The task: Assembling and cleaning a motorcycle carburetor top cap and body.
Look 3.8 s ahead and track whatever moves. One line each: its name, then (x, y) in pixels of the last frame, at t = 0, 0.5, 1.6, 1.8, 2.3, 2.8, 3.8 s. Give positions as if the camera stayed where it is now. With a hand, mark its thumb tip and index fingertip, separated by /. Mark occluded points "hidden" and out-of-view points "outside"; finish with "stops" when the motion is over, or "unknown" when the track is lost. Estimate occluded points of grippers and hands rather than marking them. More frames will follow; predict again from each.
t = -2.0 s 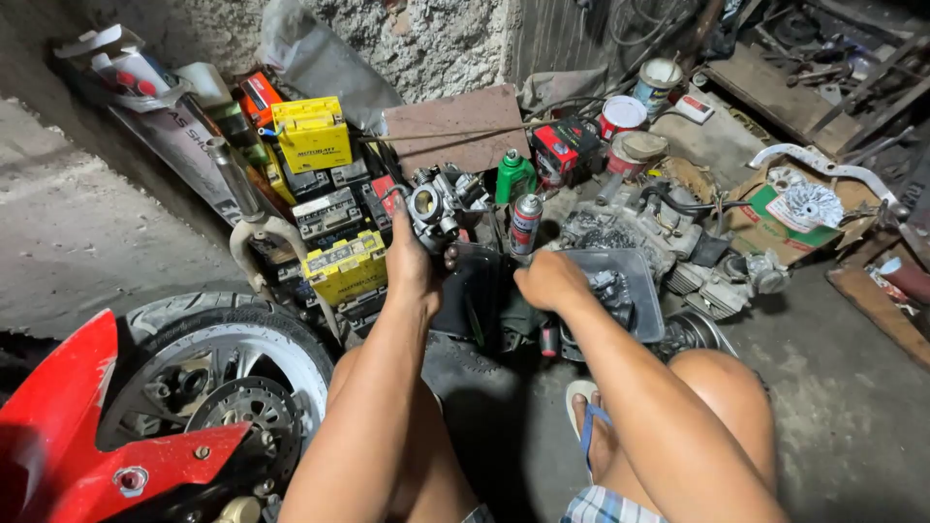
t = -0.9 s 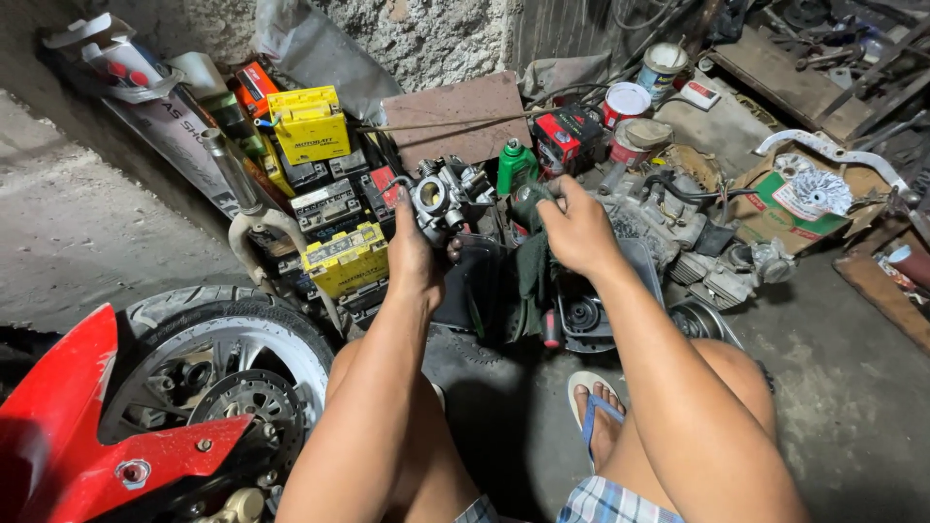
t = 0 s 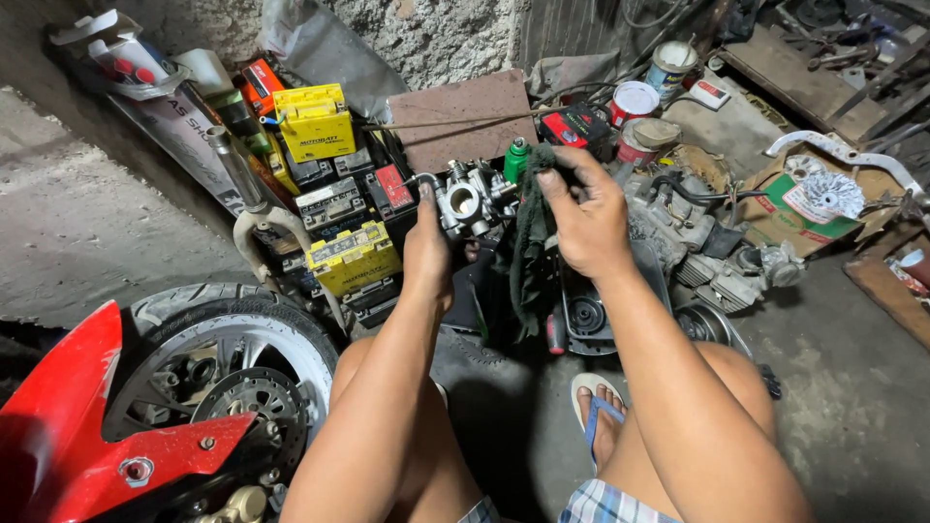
silver metal carburetor body: (469, 200) (475, 207) (479, 206) (473, 203) (472, 204) (489, 216) (480, 215)
dark green rag: (529, 232) (517, 225) (523, 225) (523, 221) (535, 214) (533, 205) (540, 186)
left hand: (426, 179)/(460, 212) (433, 191)/(464, 220) (433, 188)/(442, 187) (425, 192)/(448, 205) (427, 190)/(451, 212) (450, 183)/(477, 222) (437, 193)/(464, 213)
right hand: (549, 171)/(549, 154) (509, 192)/(510, 182) (501, 224)/(502, 188) (495, 219)/(497, 188) (540, 165)/(544, 161) (527, 183)/(528, 169) (544, 176)/(539, 168)

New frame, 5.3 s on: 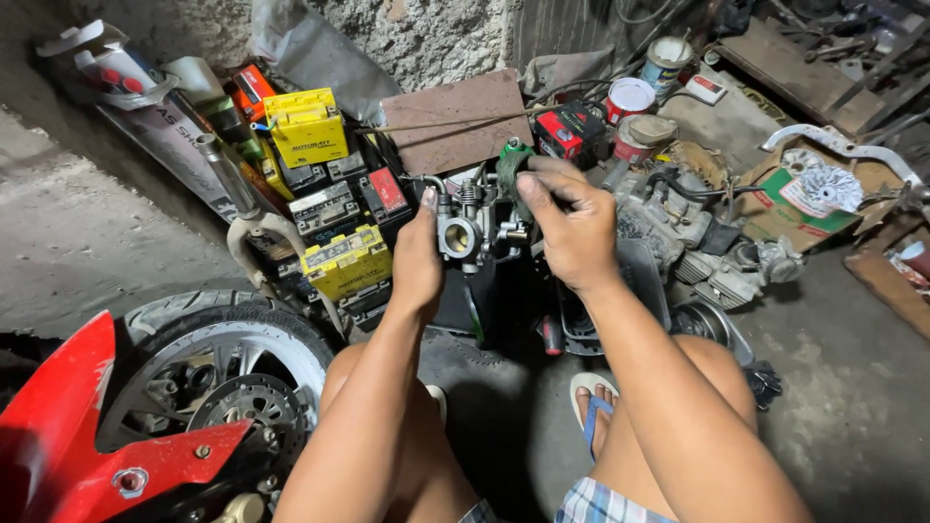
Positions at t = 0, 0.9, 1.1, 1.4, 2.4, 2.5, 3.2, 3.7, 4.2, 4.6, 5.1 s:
silver metal carburetor body: (472, 227) (502, 253) (509, 245) (507, 240) (509, 251) (511, 248) (511, 255) (505, 243) (483, 232) (473, 227) (466, 224)
dark green rag: (517, 182) (519, 208) (531, 193) (531, 193) (519, 209) (520, 207) (524, 212) (545, 187) (515, 182) (509, 178) (501, 178)
left hand: (430, 201)/(463, 221) (467, 219)/(475, 213) (481, 217)/(472, 203) (480, 213)/(465, 199) (495, 230)/(474, 200) (492, 225)/(474, 199) (495, 234)/(474, 202) (467, 216)/(471, 204) (440, 204)/(462, 207) (435, 198)/(469, 209) (422, 199)/(455, 213)
right hand: (523, 181)/(523, 177) (523, 193)/(524, 182) (531, 179)/(535, 170) (532, 182)/(534, 164) (519, 196)/(518, 181) (522, 186)/(521, 174) (526, 203)/(528, 179) (568, 154)/(565, 141) (517, 195)/(516, 157) (512, 194)/(512, 165) (508, 199)/(501, 170)

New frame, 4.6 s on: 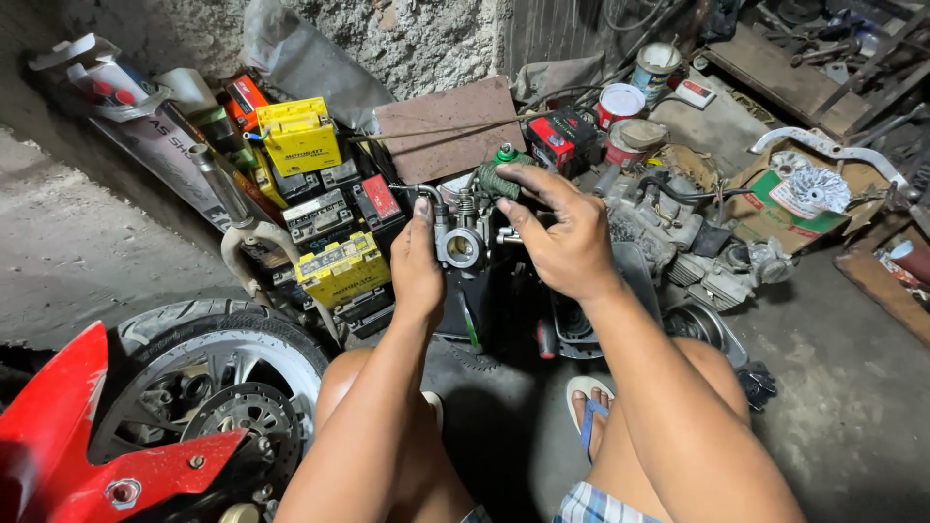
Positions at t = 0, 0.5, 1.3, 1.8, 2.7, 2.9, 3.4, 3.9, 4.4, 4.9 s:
silver metal carburetor body: (465, 232) (458, 229) (462, 224) (462, 223) (485, 241) (486, 242) (485, 244) (483, 247) (477, 224) (471, 218)
dark green rag: (498, 183) (490, 183) (505, 173) (511, 177) (513, 222) (514, 218) (502, 198) (510, 217) (525, 208) (529, 187)
left hand: (427, 204)/(461, 214) (414, 205)/(447, 219) (409, 195)/(445, 221) (416, 204)/(447, 224) (459, 217)/(443, 207) (457, 212)/(448, 206) (460, 213)/(449, 214) (472, 223)/(449, 207) (517, 249)/(483, 203) (511, 245)/(447, 190)
right hand: (502, 199)/(501, 171) (498, 204)/(490, 175) (521, 189)/(521, 161) (523, 187)/(523, 159) (487, 223)/(485, 202) (484, 217)/(487, 199) (507, 190)/(506, 170) (491, 206)/(492, 187) (519, 186)/(526, 169) (540, 175)/(548, 151)

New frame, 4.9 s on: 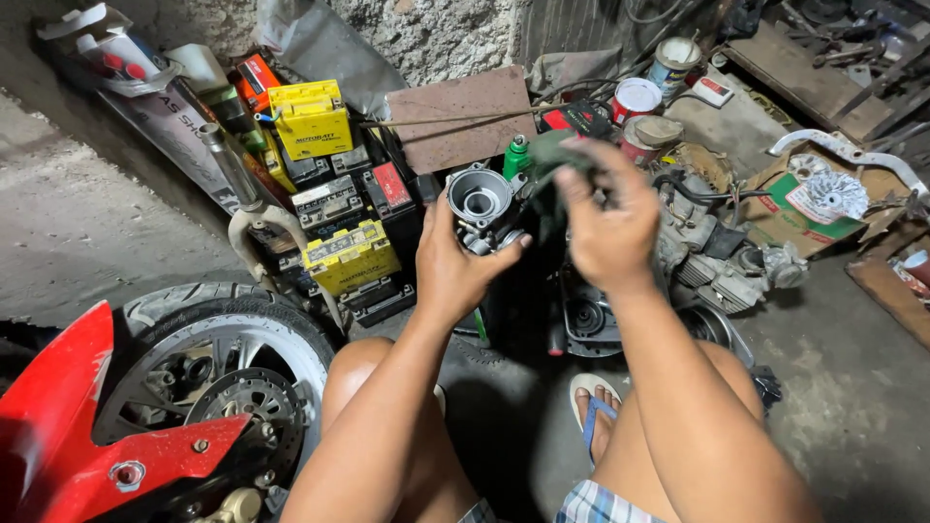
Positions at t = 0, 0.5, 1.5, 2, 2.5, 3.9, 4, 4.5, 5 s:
silver metal carburetor body: (485, 211) (493, 221) (501, 223) (480, 210) (450, 199) (458, 201) (458, 199) (469, 215) (469, 214)
dark green rag: (549, 182) (509, 184) (580, 192) (578, 202) (582, 198) (507, 214) (509, 218) (530, 218) (519, 220)
left hand: (526, 240)/(462, 181) (513, 261)/(470, 184) (522, 268)/(486, 184) (513, 247)/(458, 184) (490, 206)/(448, 194) (457, 189)/(463, 202) (458, 187)/(462, 205) (436, 171)/(485, 188) (442, 180)/(474, 196)
right hand: (561, 169)/(571, 145) (511, 204)/(502, 181) (629, 143)/(637, 121) (635, 136)/(645, 132) (639, 137)/(650, 131) (500, 210)/(493, 194) (501, 213)/(495, 196) (529, 182)/(537, 173) (499, 204)/(500, 190)

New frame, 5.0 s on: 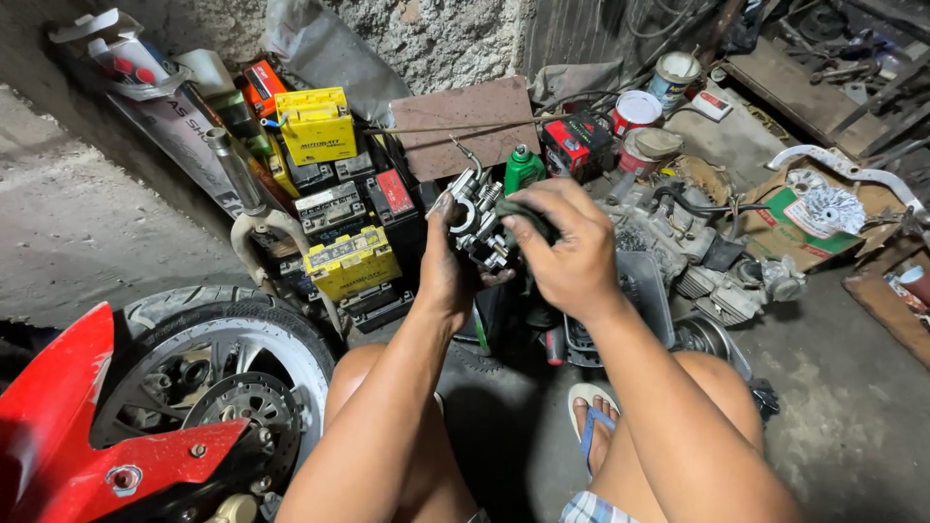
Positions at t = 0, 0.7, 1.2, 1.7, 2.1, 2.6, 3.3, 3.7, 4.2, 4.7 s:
silver metal carburetor body: (477, 222) (478, 220) (487, 224) (469, 207) (485, 189) (479, 204) (479, 212) (489, 209) (484, 207) (472, 225)
dark green rag: (527, 230) (520, 232) (528, 229) (509, 224) (524, 242) (529, 249) (517, 253) (536, 244) (532, 244) (516, 283)
left hand: (451, 189)/(481, 204) (457, 187)/(485, 207) (460, 190)/(487, 206) (469, 196)/(477, 190) (505, 224)/(448, 185) (490, 216)/(456, 196) (465, 203)/(463, 230) (513, 246)/(472, 187) (485, 222)/(448, 172) (475, 215)/(467, 247)
right hand: (508, 213)/(510, 200) (504, 222)/(502, 207) (516, 215)/(517, 198) (494, 222)/(499, 193) (520, 207)/(536, 170) (510, 216)/(518, 202) (494, 247)/(494, 207) (524, 209)/(545, 178) (516, 220)/(536, 183) (496, 239)/(506, 208)

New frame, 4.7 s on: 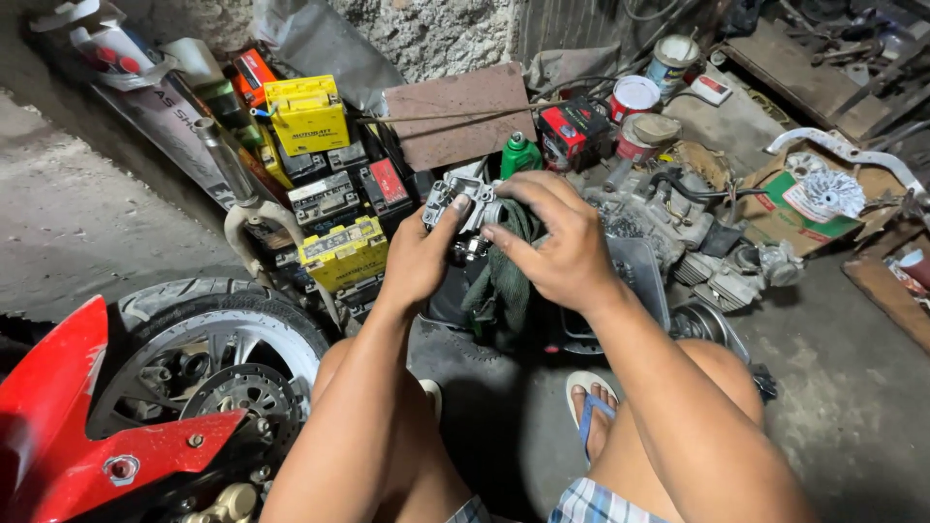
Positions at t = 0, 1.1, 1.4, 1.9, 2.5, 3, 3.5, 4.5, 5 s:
silver metal carburetor body: (464, 212) (458, 192) (465, 194) (464, 198) (474, 195) (478, 209) (499, 213) (452, 188) (463, 184)
dark green rag: (507, 269) (548, 235) (563, 231) (527, 231) (542, 197) (527, 229) (554, 193) (553, 282) (551, 274)
left hand: (466, 202)/(460, 235) (430, 182)/(450, 205) (443, 187)/(459, 206) (464, 189)/(462, 209) (484, 210)/(428, 170) (496, 213)/(452, 186) (505, 218)/(463, 184) (410, 175)/(446, 188) (420, 170)/(454, 178)
right hand: (486, 225)/(496, 193) (592, 149)/(586, 147) (560, 164)/(583, 149) (508, 208)/(510, 179) (555, 167)/(564, 154) (512, 220)/(505, 208) (548, 179)/(547, 171) (507, 220)/(521, 208) (531, 194)/(533, 193)

